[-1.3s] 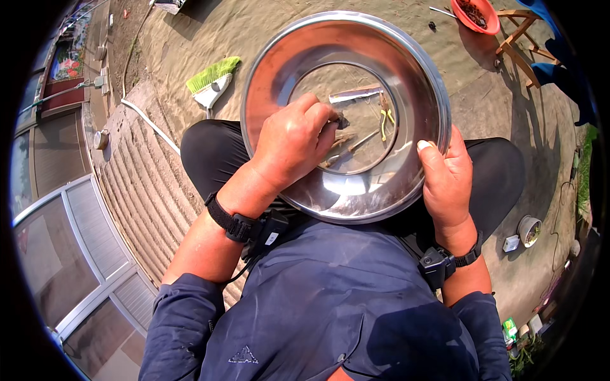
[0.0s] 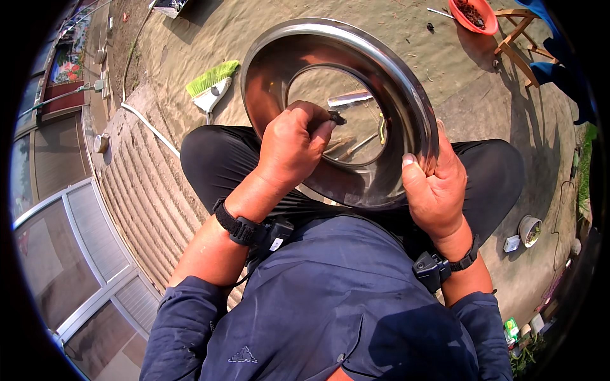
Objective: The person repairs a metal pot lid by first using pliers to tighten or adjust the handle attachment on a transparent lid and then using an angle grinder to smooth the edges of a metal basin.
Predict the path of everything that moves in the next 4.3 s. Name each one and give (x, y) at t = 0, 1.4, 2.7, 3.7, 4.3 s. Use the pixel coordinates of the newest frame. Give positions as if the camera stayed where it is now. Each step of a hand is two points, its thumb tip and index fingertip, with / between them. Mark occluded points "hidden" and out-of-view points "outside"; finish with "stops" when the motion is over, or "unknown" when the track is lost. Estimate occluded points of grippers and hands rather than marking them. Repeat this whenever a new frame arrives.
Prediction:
steel pot lid with glass centre: (338, 115) (330, 122) (346, 125) (441, 120) (438, 116)
left hand: (330, 126)/(322, 119) (335, 112)/(340, 117) (267, 107)/(306, 85) (343, 128)/(363, 112) (323, 95)/(315, 75)
right hand: (408, 160)/(414, 121) (412, 157)/(400, 117) (420, 149)/(413, 135) (457, 101)/(441, 75) (456, 95)/(443, 78)

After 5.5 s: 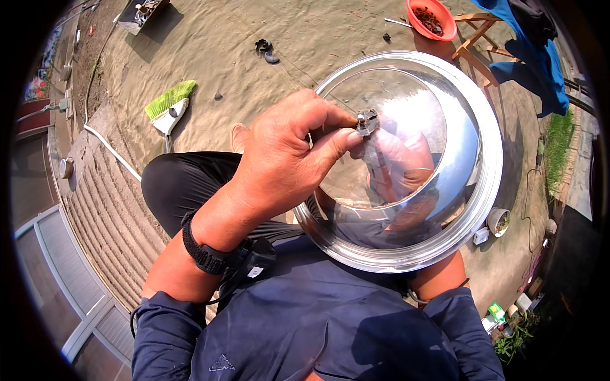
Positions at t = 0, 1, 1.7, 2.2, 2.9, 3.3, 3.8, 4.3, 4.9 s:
steel pot lid with glass centre: (393, 155) (393, 149) (389, 145) (391, 146) (398, 140) (468, 110) (466, 104) (471, 101) (472, 99)
left hand: (351, 139)/(349, 127) (350, 142)/(344, 131) (344, 146)/(342, 133) (338, 137)/(345, 126) (288, 93)/(288, 81) (272, 106)/(266, 102) (293, 172)/(297, 167) (327, 160)/(319, 158) (335, 153)/(331, 148)
right hand: (379, 128)/(366, 118) (370, 138)/(372, 115) (367, 133)/(364, 119) (359, 141)/(360, 127) (401, 123)/(403, 98) (490, 105)/(492, 91) (497, 90)/(498, 83) (499, 91)/(499, 87) (507, 83)/(506, 80)

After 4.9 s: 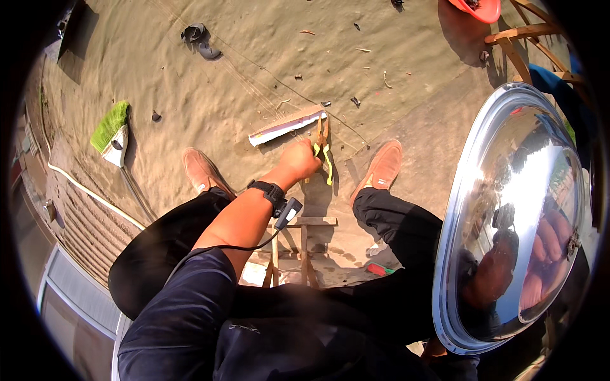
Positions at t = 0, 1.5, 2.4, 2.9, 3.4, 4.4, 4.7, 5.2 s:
steel pot lid with glass centre: (515, 219) (481, 272) (413, 316) (413, 300) (425, 304) (414, 288) (414, 288) (411, 293)
yellow-handled needle-nose pliers: (323, 150) (135, 301) (230, 239) (237, 232) (246, 233) (252, 248) (257, 264) (258, 269)
left hand: (314, 163)/(309, 153) (188, 333)/(176, 235) (171, 218)/(166, 233) (193, 221)/(190, 206) (210, 228)/(206, 198) (218, 238)/(225, 210) (235, 248)/(238, 235) (231, 252)/(239, 238)
right hand: (559, 266)/(567, 228) (542, 295)/(543, 216) (487, 346)/(420, 265) (504, 326)/(444, 244) (481, 315)/(424, 256) (407, 283)/(391, 231) (412, 288)/(392, 233) (407, 308)/(386, 244)

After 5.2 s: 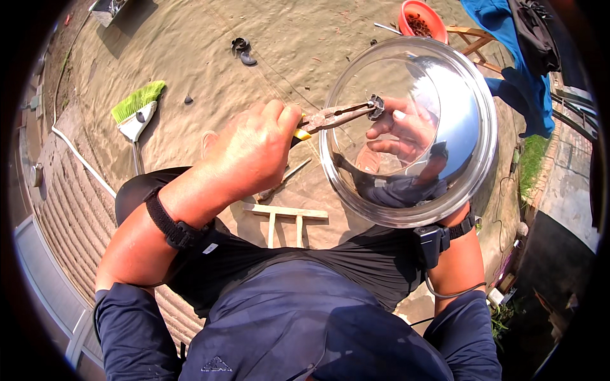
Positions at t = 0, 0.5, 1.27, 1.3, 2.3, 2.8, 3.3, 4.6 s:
steel pot lid with glass centre: (405, 129) (406, 127) (427, 130) (429, 129) (416, 90) (274, 27) hidden (185, 32)
yellow-handled needle-nose pliers: (305, 127) (307, 129) (321, 133) (321, 133) (309, 112) (214, 48) (148, 68) (191, 83)
wooden-handled flat screwdriver: (284, 180) (284, 180) (284, 180) (284, 180) (284, 180) (284, 180) (284, 180) (322, 106)
left hand: (273, 142)/(289, 118) (279, 148)/(292, 119) (302, 157)/(305, 128) (302, 158)/(305, 128) (300, 144)/(294, 117) (234, 79)/(230, 67) (166, 81)/(172, 71) (205, 94)/(212, 98)
right hand: (403, 115)/(380, 105) (391, 105)/(377, 99) (396, 101)/(388, 95) (397, 100)/(388, 95) (442, 97)/(417, 80) (403, 97)/(396, 91) (297, 161)/(299, 162) (332, 117)/(329, 118)

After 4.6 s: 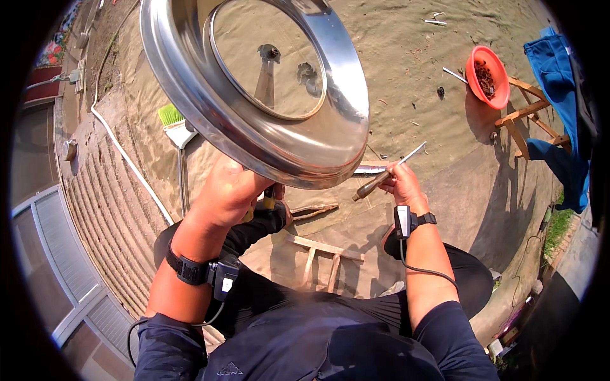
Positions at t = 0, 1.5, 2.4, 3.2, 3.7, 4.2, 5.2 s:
steel pot lid with glass centre: (259, 76) (369, 171) (352, 172) (359, 172) (372, 175) (403, 195) (395, 195)
yellow-handled needle-nose pliers: (265, 143) (325, 208) (326, 215) (333, 212) (336, 206) (312, 210) (305, 212)
wooden-handled flat screwdriver: (389, 171) (453, 315) (457, 311) (455, 310) (452, 308) (449, 299) (438, 283)
left hand: (281, 164)/(287, 164) (298, 264)/(312, 230) (295, 255)/(308, 225) (306, 252)/(318, 225) (306, 256)/(317, 232) (298, 238)/(308, 226) (290, 236)/(302, 224)
right hand: (390, 167)/(387, 167) (467, 309)/(471, 265) (481, 310)/(463, 268) (473, 316)/(464, 274) (471, 314)/(465, 272) (466, 311)/(466, 269) (446, 292)/(446, 258)

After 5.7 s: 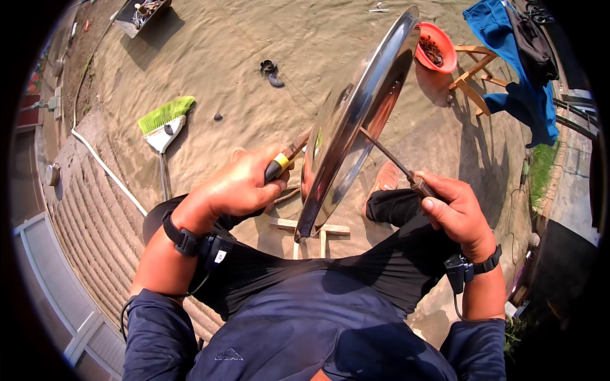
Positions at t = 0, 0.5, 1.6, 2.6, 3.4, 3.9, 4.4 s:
steel pot lid with glass centre: (355, 124) (348, 117) (368, 154) (388, 163) (390, 158) (389, 143) (276, 121)
yellow-handled needle-nose pliers: (285, 157) (283, 152) (286, 175) (299, 175) (302, 171) (307, 172) (322, 183)
wooden-handled flat screwdriver: (407, 173) (404, 172) (399, 188) (412, 211) (413, 202) (410, 180) (405, 160)
left hand: (279, 184)/(287, 170) (280, 180)/(287, 167) (275, 201)/(286, 182) (285, 195)/(293, 175) (288, 196)/(296, 176) (291, 201)/(296, 182) (302, 206)/(313, 188)
right hand: (425, 205)/(414, 176) (424, 203)/(410, 176) (416, 208)/(400, 192) (415, 211)/(407, 193) (414, 210)/(408, 187) (414, 199)/(413, 176) (413, 183)/(408, 162)

